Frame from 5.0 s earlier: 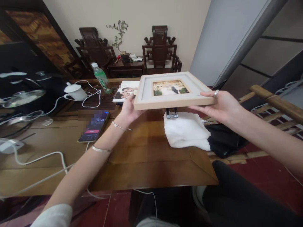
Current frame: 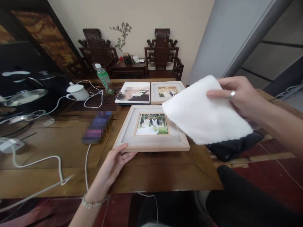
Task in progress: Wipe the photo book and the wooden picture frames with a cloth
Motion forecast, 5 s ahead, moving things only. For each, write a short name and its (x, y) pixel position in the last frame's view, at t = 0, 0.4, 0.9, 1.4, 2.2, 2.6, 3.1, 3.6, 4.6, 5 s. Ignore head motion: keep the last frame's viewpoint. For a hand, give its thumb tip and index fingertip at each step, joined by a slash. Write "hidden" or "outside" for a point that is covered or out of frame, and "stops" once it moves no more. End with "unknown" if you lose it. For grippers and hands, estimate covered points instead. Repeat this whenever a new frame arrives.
wooden frame with green garden wedding photo: (152, 125) (157, 125) (162, 125) (159, 124) stops
white cloth: (207, 112) (214, 113) (186, 119) (188, 119) (177, 107) (177, 110) (151, 98) (157, 102) (194, 133) (184, 107)
left hand: (128, 146)/(126, 144) (139, 146)/(136, 145) (139, 143)/(129, 149) (143, 123)/(140, 113) (138, 125)/(144, 118) (137, 125)/(145, 119) (142, 123)/(146, 118) (139, 123)/(145, 117) (141, 123)/(144, 115) (141, 123)/(144, 116)
right hand: (204, 94)/(204, 94) (205, 89)/(211, 88) (185, 125)/(179, 130) (188, 129)/(174, 126) (188, 115)/(174, 116) (182, 119)/(167, 118) (150, 108)/(142, 109) (156, 110)/(149, 111) (195, 147)/(182, 149) (185, 117)/(172, 116)

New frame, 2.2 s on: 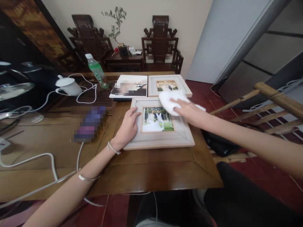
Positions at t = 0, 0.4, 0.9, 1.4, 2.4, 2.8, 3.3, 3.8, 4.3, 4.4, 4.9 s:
white cloth: (176, 102) (177, 104) (149, 92) (155, 96) (194, 128) (183, 101) (189, 134) (173, 94) (178, 129) (174, 133) (168, 95)
right hand: (187, 110)/(173, 111) (181, 114)/(166, 113) (148, 103)/(139, 104) (154, 105)/(146, 107) (195, 144)/(181, 145) (184, 112)/(171, 111) (186, 154)/(171, 153) (177, 107)/(162, 105) (182, 144)/(165, 145) (180, 151)/(161, 152) (173, 109)/(157, 106)

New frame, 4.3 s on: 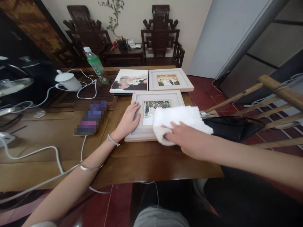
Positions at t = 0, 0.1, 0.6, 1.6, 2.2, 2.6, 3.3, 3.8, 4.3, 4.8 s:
white cloth: (179, 124) (176, 128) (169, 90) (174, 97) (181, 122) (173, 109) (172, 126) (166, 92) (169, 124) (163, 90)
right hand: (183, 137)/(166, 139) (182, 144)/(162, 145) (174, 104)/(158, 101) (177, 111)/(160, 107) (181, 141)/(161, 137) (174, 123)/(156, 118) (171, 144)/(154, 142) (165, 108)/(151, 102) (167, 140)/(151, 139) (163, 105)/(149, 102)

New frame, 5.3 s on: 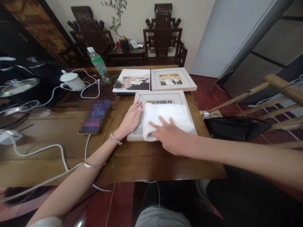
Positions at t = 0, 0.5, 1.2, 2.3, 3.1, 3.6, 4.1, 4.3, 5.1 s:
white cloth: (168, 120) (157, 101) (174, 119) (177, 121) (175, 121) (174, 121) (193, 101) (190, 95) (189, 104)
left hand: (142, 108)/(145, 105) (142, 109)/(142, 98) (142, 111)/(144, 104) stops
right hand: (165, 137)/(149, 134) (150, 114)/(142, 114) (173, 140)/(159, 137) (174, 136)/(165, 141) unknown

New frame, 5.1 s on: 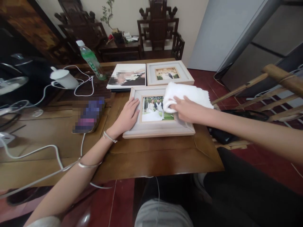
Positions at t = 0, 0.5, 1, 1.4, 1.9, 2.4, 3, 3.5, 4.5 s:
white cloth: (187, 98) (187, 95) (171, 110) (154, 85) (190, 84) (186, 121) (171, 86) (171, 124) (167, 119)
right hand: (180, 110)/(170, 109) (179, 109)/(171, 108) (165, 119)/(156, 120) (149, 98)/(144, 97) (182, 96)/(176, 96) (180, 135)/(170, 138) (170, 102)/(158, 99) (173, 138)/(162, 145) (166, 134)/(157, 138)

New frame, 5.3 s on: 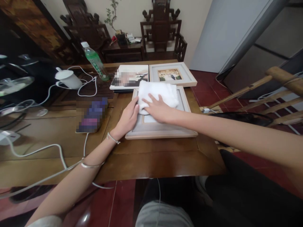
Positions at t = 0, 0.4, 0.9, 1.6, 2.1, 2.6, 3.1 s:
white cloth: (158, 96) (161, 120) (161, 85) (158, 84) (194, 89) (197, 105) (204, 112)
left hand: (139, 105)/(141, 98) (140, 104)/(143, 101) (142, 108)/(144, 104) (141, 108)/(145, 104) (137, 112)/(144, 104) stops
right hand: (153, 110)/(144, 111) (159, 134)/(150, 139) (156, 98)/(147, 96) (155, 98)/(147, 97) (188, 102)/(180, 104) (195, 118)/(182, 118) (196, 129)/(184, 127)

